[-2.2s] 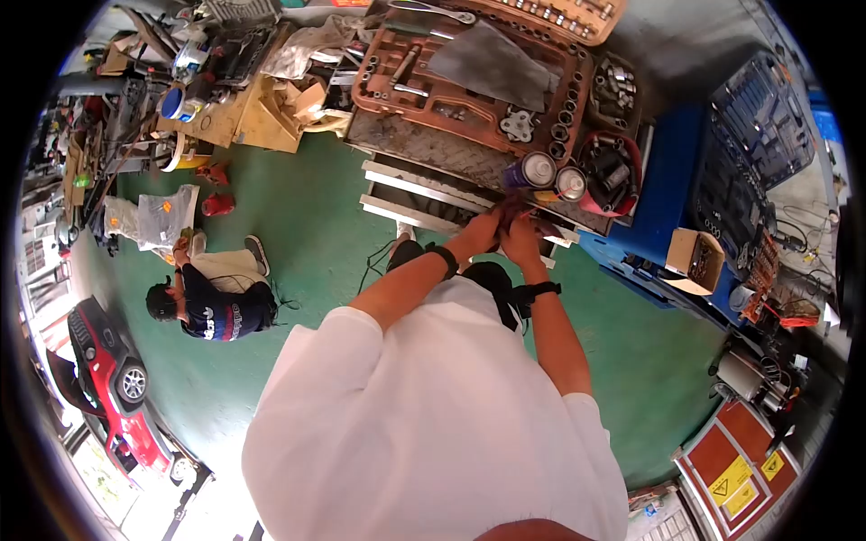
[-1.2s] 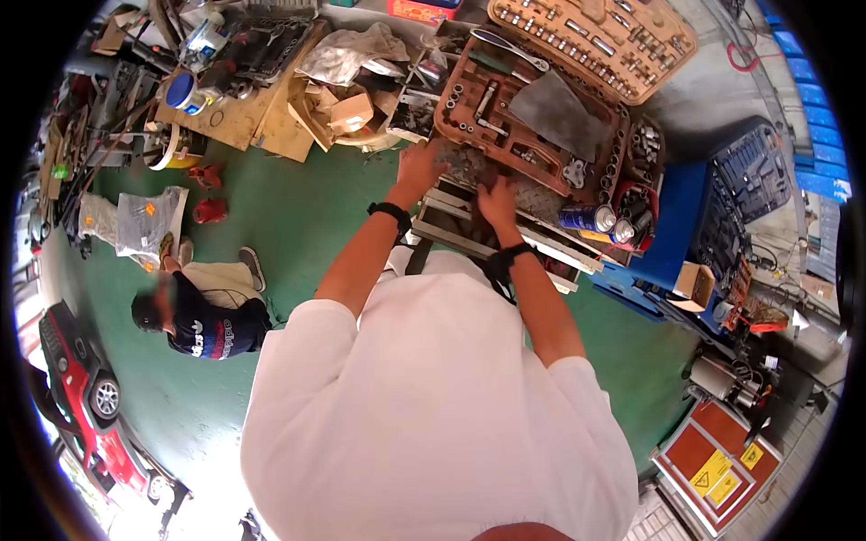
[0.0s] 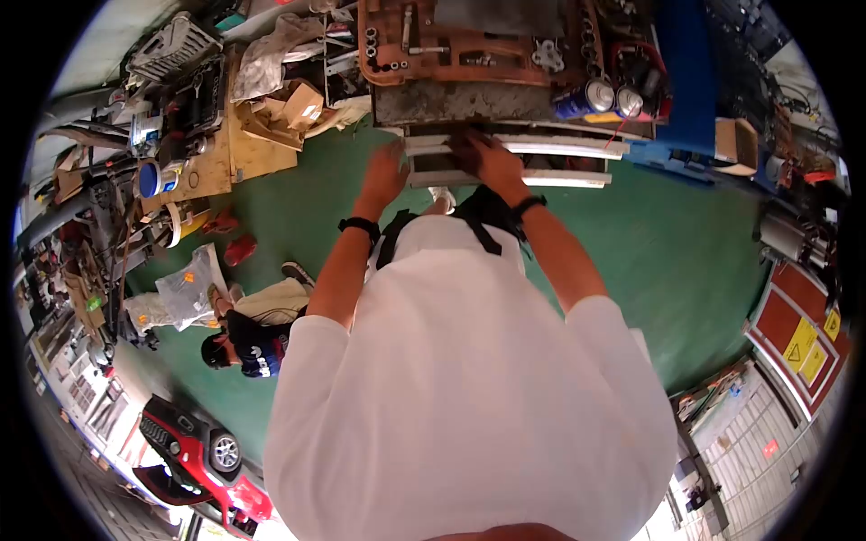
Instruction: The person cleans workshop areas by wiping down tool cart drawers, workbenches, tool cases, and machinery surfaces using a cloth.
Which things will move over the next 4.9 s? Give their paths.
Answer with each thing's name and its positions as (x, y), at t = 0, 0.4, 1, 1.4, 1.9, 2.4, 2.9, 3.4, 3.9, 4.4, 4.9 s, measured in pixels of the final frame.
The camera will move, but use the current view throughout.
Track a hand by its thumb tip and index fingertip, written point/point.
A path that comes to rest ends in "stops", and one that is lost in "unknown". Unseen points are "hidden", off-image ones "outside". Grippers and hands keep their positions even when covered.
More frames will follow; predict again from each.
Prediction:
dark red cloth: (467, 150) (518, 152) (565, 169) (511, 151) (579, 151) (549, 165) (551, 198) (502, 193) (517, 190) (466, 193) (519, 185)
left hand: (404, 170)/(403, 144) (412, 169)/(410, 143) (420, 169)/(413, 161) (420, 166)/(410, 152) (424, 159)/(413, 151) (554, 206)/(550, 187) (543, 213)/(529, 207) (472, 190)/(461, 188) (501, 194)/(497, 181) (440, 195)/(429, 184) (498, 195)/(492, 182)
right hand: (478, 162)/(470, 135) (515, 172)/(519, 142) (569, 180)/(578, 144) (524, 175)/(519, 138) (575, 173)/(577, 162) (559, 190)/(554, 166) (562, 186)/(570, 178) (531, 198)/(544, 207) (551, 202)/(560, 207) (504, 217)/(515, 213) (556, 213)/(562, 206)

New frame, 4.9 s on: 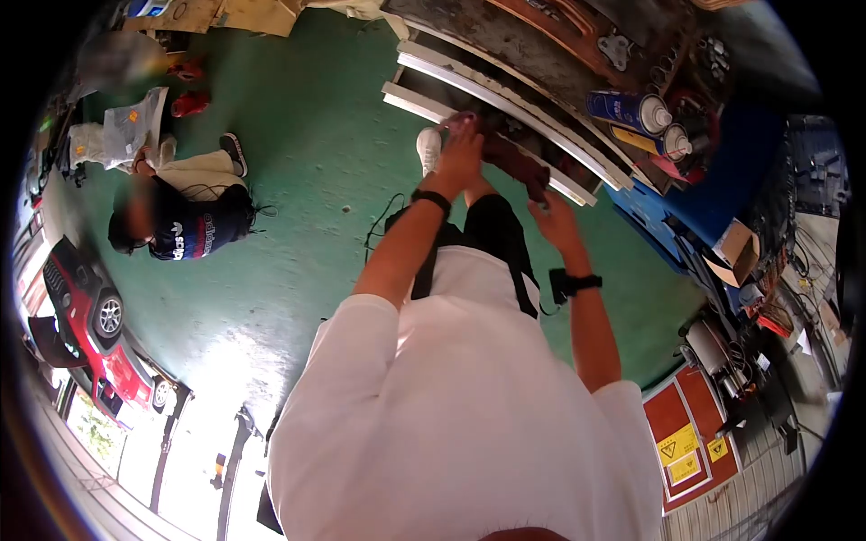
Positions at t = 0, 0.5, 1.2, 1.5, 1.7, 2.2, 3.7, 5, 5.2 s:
dark red cloth: (503, 154) (441, 132) (437, 136) (440, 130) (492, 155) (587, 206) (492, 143) (494, 158) (568, 204)
left hand: (474, 153)/(476, 136) (418, 126)/(413, 112) (397, 116)/(389, 116) (410, 107)/(396, 105) (463, 131)/(447, 127) (567, 189)/(560, 183) (412, 129)/(421, 101) (410, 128)/(422, 101) (406, 125)/(421, 100)
right hand: (530, 203)/(539, 201) (470, 181)/(481, 178) (472, 175)/(478, 171) (472, 172)/(475, 169) (527, 197)/(530, 199) (616, 216)/(612, 210) (472, 156)/(477, 138) (485, 169)/(487, 157) (558, 208)/(560, 200)

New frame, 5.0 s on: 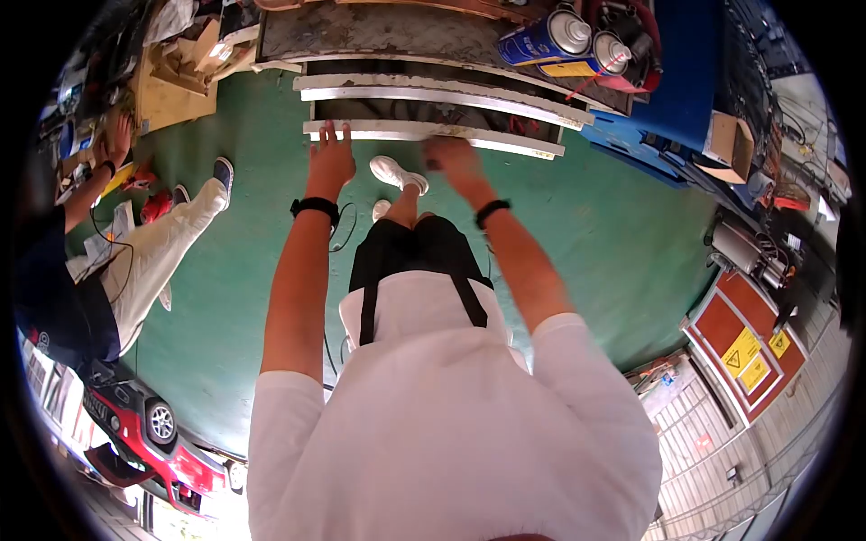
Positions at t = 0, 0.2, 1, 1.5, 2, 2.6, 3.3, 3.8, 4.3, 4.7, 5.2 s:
dark red cloth: (436, 150) (534, 164) (379, 141) (412, 153) (396, 142) (301, 127) (301, 131) (288, 85) (243, 126) (349, 165) (309, 96)
left hand: (343, 157)/(345, 125) (338, 155)/(343, 125) (377, 176)/(371, 154) (426, 170)/(404, 145) (388, 138)/(373, 139) (315, 132)/(296, 138) (312, 132)/(302, 134) (333, 103)/(295, 85) (257, 133)/(236, 137) (323, 142)/(361, 148) (299, 133)/(286, 107)
right hand: (431, 165)/(428, 152) (525, 172)/(524, 163) (389, 142)/(392, 122) (419, 146)/(437, 155) (498, 150)/(492, 131) (486, 149)/(493, 134) (480, 153)/(489, 141) (406, 112)/(391, 77) (349, 133)/(318, 103) (353, 168)/(343, 132) (324, 109)/(306, 98)

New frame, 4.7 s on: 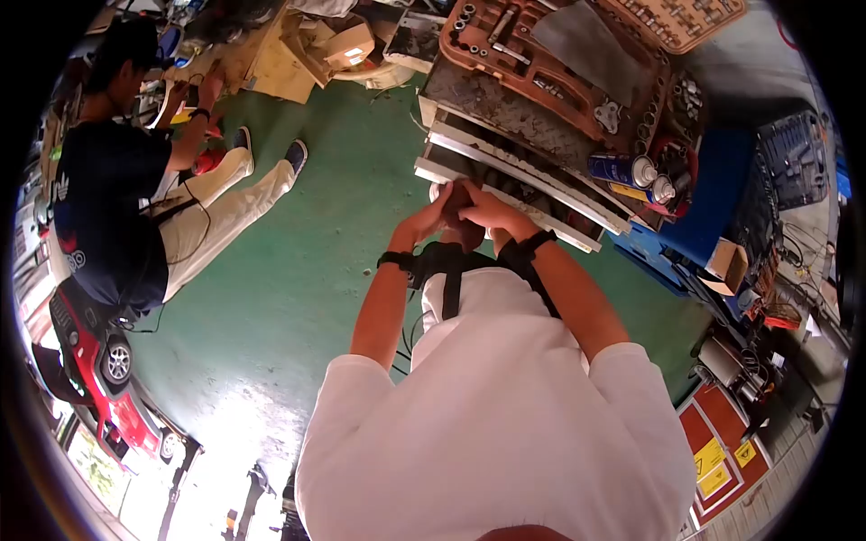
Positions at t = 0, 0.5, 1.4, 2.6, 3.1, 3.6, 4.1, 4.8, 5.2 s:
dark red cloth: (460, 210) (451, 144) (460, 151) (601, 240) (583, 207) (614, 231) (614, 233) (618, 236) (580, 301)
left hand: (455, 186)/(475, 201) (430, 168)/(428, 143) (436, 157)/(439, 130) (469, 166)/(464, 135) (457, 164)/(453, 130) (467, 169)/(458, 132) (467, 166)/(462, 134) (466, 171)/(464, 136) (476, 184)/(471, 149)
right hand: (460, 213)/(458, 182) (458, 159)/(447, 144) (447, 178)/(443, 149) (610, 242)/(616, 234) (577, 222)/(586, 200) (610, 237)/(620, 222) (622, 236)/(626, 228) (622, 239)/(627, 233) (595, 279)/(591, 285)

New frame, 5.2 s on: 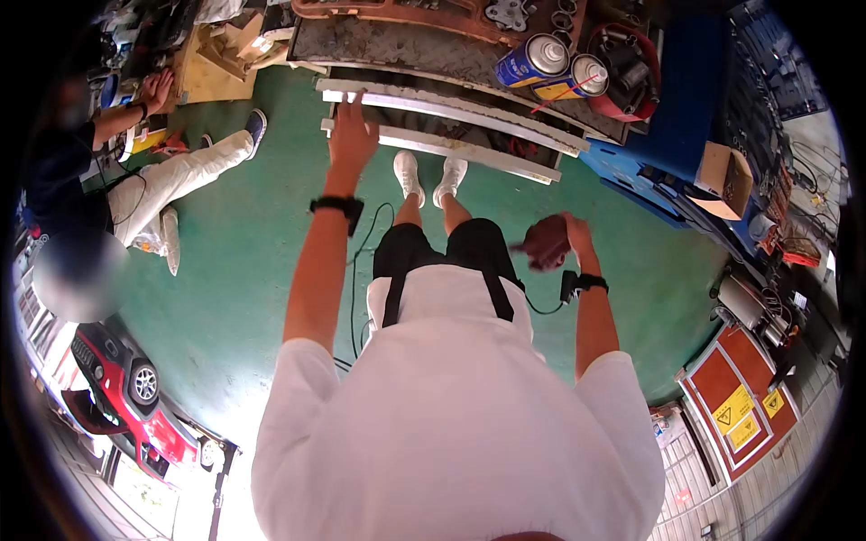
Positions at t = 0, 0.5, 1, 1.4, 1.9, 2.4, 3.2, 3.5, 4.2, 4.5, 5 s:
dark red cloth: (547, 242) (454, 188) (438, 117) (377, 108) (474, 137) (325, 146) (448, 154) (509, 168) (522, 162) (570, 199) (674, 236)
left hand: (374, 129)/(359, 95) (465, 200)/(453, 174) (439, 132)/(447, 109) (370, 118)/(372, 92) (461, 159)/(476, 138) (329, 143)/(314, 140) (446, 143)/(430, 151) (507, 157)/(487, 166) (488, 178)/(479, 176) (596, 324)/(593, 318) (655, 493)/(661, 483)
right hand: (560, 214)/(560, 222) (471, 186)/(463, 179) (549, 158)/(566, 136) (547, 162)/(565, 139) (541, 160)/(563, 136) (531, 171)/(553, 146) (538, 176)/(538, 155) (548, 183)/(542, 160) (525, 184)/(514, 165) (572, 210)/(567, 195) (670, 241)/(685, 223)

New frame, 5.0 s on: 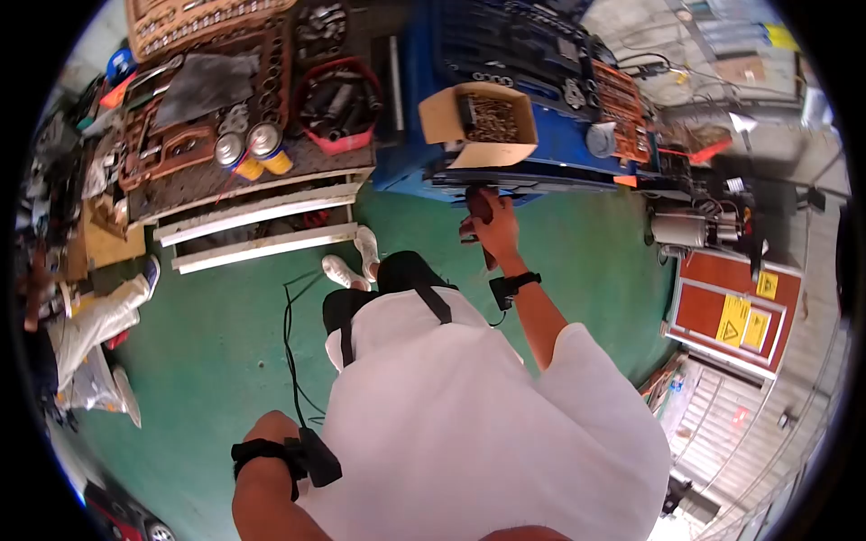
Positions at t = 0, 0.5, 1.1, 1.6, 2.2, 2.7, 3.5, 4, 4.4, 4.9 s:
dark red cloth: (479, 214) (522, 210) (578, 199) (603, 201) (609, 193) (608, 194) (526, 192) (550, 198) (478, 182) (520, 190)
left hand: (390, 531)/(398, 517) (500, 294)/(495, 280) (513, 213)/(514, 188) (508, 207)/(511, 182) (504, 206)/(513, 179) (508, 202)/(511, 175) (503, 202)/(506, 172) (499, 231)/(492, 208) (465, 228)/(457, 206) (511, 207)/(513, 194)
right hand: (477, 221)/(484, 193) (529, 198)/(531, 185) (580, 192)/(583, 179) (610, 192)/(613, 184) (602, 203)/(612, 185) (595, 201)/(602, 186) (539, 205)/(537, 183) (556, 201)/(556, 185) (483, 206)/(480, 191) (534, 202)/(534, 188)

